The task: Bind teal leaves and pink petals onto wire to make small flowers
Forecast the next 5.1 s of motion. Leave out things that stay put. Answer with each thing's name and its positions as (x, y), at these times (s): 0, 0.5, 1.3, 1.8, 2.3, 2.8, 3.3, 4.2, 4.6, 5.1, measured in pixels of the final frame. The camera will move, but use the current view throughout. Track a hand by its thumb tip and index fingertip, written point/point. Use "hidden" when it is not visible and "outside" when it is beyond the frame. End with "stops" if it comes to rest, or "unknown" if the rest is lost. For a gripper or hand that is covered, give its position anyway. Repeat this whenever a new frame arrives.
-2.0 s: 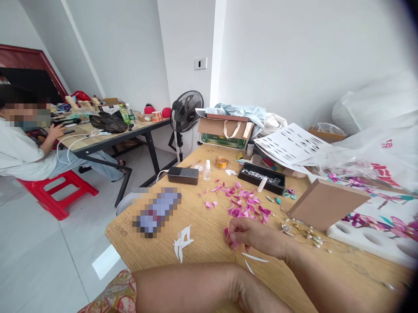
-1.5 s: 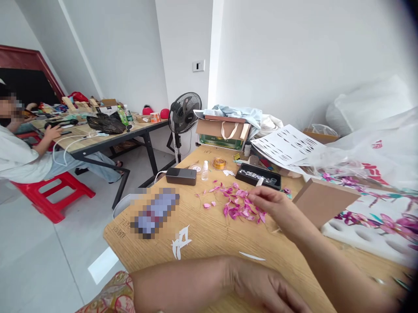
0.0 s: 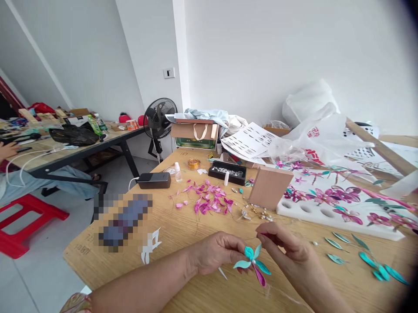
teal and pink wire flower: (253, 263) (250, 257) (256, 279) (256, 281) (255, 280) (254, 279) (256, 281) (256, 283) (249, 268) (251, 272)
pink petal on wire: (266, 235) (265, 240) hidden hidden hidden (263, 268) (262, 262) (260, 263) (252, 254) (256, 257)
left hand: (251, 261)/(249, 263) (248, 254)/(248, 258) (253, 277)/(252, 281) (253, 279)/(254, 284) (250, 276)/(251, 281) (247, 274)/(249, 280) (248, 275)/(251, 282) (247, 277)/(250, 281) (248, 268)/(246, 271) (247, 270)/(248, 274)
right hand: (259, 236)/(258, 239) (262, 241)/(256, 242) (265, 250)/(268, 260) (256, 254)/(263, 271) (255, 259)/(263, 278) (258, 272)/(258, 281) (256, 262)/(262, 276) (255, 265)/(260, 276) (261, 252)/(259, 257) (251, 260)/(248, 262)

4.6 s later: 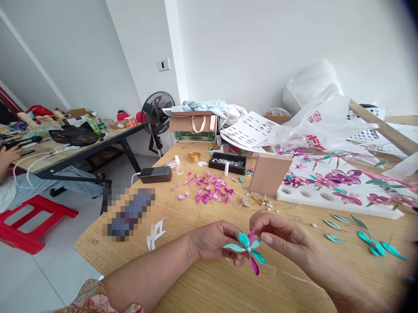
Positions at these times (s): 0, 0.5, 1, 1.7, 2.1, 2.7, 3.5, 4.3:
teal and pink wire flower: (249, 250) (250, 253) (251, 260) (243, 233) (239, 223) (250, 246) (234, 212) hidden
pink petal on wire: (251, 237) (255, 239) (250, 233) (245, 225) (241, 214) (251, 235) (231, 202) hidden
left hand: (248, 249)/(246, 253) (247, 251)/(248, 255) (246, 254)/(247, 258) (240, 234)/(238, 236) (236, 226)/(237, 226) (244, 242)/(243, 247) (233, 214)/(233, 217) (245, 231)/(248, 240)
right hand: (260, 233)/(258, 238) (250, 242)/(248, 244) (242, 243)/(249, 255) (254, 223)/(253, 231) (261, 215)/(259, 216) (247, 231)/(255, 244) (244, 231)/(256, 244) (250, 239)/(249, 252)

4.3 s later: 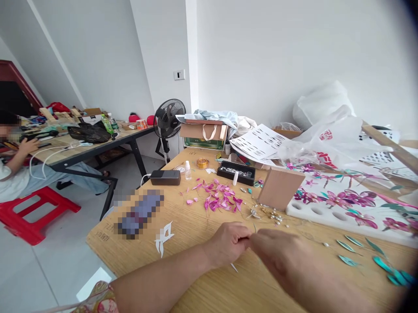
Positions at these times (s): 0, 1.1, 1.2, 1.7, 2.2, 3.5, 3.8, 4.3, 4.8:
teal and pink wire flower: hidden (266, 253) (251, 226) (270, 271) (247, 220) (243, 218) (247, 228) (258, 243) (263, 251)
pink petal on wire: hidden (263, 243) (247, 217) hidden hidden hidden (245, 219) (260, 232) (264, 238)
left hand: (257, 242)/(260, 251) (262, 251)/(260, 256) (248, 226)/(247, 232) (266, 262)/(265, 272) (244, 221)/(244, 226) (243, 220)/(239, 221) (247, 230)/(242, 231) (256, 241)/(251, 243) (261, 249)/(257, 251)
right hand: (264, 250)/(262, 263) (268, 225)/(274, 239) (264, 231)/(270, 247) (269, 241)/(278, 260) (259, 258)/(265, 276) (253, 256)/(263, 275) (295, 252)/(287, 240) (257, 228)/(259, 239) (262, 234)/(257, 234)

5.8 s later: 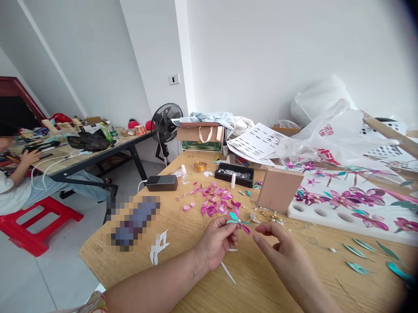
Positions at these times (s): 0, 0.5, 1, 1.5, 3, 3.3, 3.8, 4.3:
teal and pink wire flower: (239, 223) (237, 221) (235, 227) (248, 245) (242, 221) (246, 215) (235, 197) (215, 192)
pink petal on wire: hidden hidden (233, 218) (247, 234) hidden hidden hidden hidden
left hand: (238, 224)/(236, 227) (237, 224)/(234, 228) (235, 229)/(232, 231) (248, 245)/(245, 246) (240, 222)/(242, 228) (243, 214)/(244, 221) (237, 202)/(236, 206) (216, 195)/(215, 199)
right hand: (251, 234)/(253, 234) (242, 236)/(246, 244) (252, 235)/(259, 250) (257, 236)/(258, 243) (240, 232)/(240, 235) (243, 225)/(245, 230) (326, 295)/(311, 280) outside

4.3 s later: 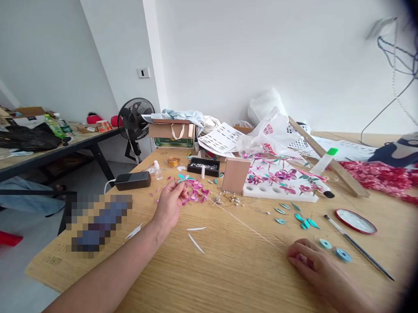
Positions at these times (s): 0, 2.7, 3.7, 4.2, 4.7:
teal and pink wire flower: (185, 180) (151, 167) (192, 184) (192, 185) (195, 186)
pink thread spool: (302, 258) (333, 275) hidden hidden hidden
left hand: (186, 182)/(185, 186) (154, 171)/(153, 173) (192, 185)/(192, 192) (192, 187)/(191, 192) (195, 187)/(196, 193)
right hand: (290, 258)/(290, 264) (305, 224)/(314, 235) (208, 205)/(207, 198) unknown

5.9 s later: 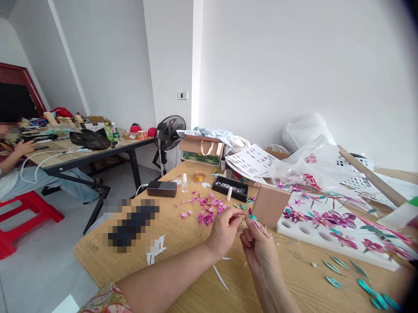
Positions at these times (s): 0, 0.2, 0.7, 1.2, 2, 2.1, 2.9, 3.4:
teal and pink wire flower: (254, 219) (263, 219) (252, 220) (250, 222) (249, 223) (249, 222) (244, 217) (240, 219)
left hand: (241, 219)/(247, 216) (243, 220)/(242, 219) (241, 217)/(245, 227) (246, 229)/(242, 235) (237, 217)/(242, 229) (240, 222)/(243, 232) (240, 224)/(238, 229) (239, 222)/(234, 225)
right hand: (248, 217)/(251, 226) (256, 216)/(260, 228) (248, 221)/(248, 227) (246, 222)/(249, 231) (245, 222)/(247, 230) (244, 223)/(245, 230) (245, 221)/(244, 224) (240, 221)/(239, 220)

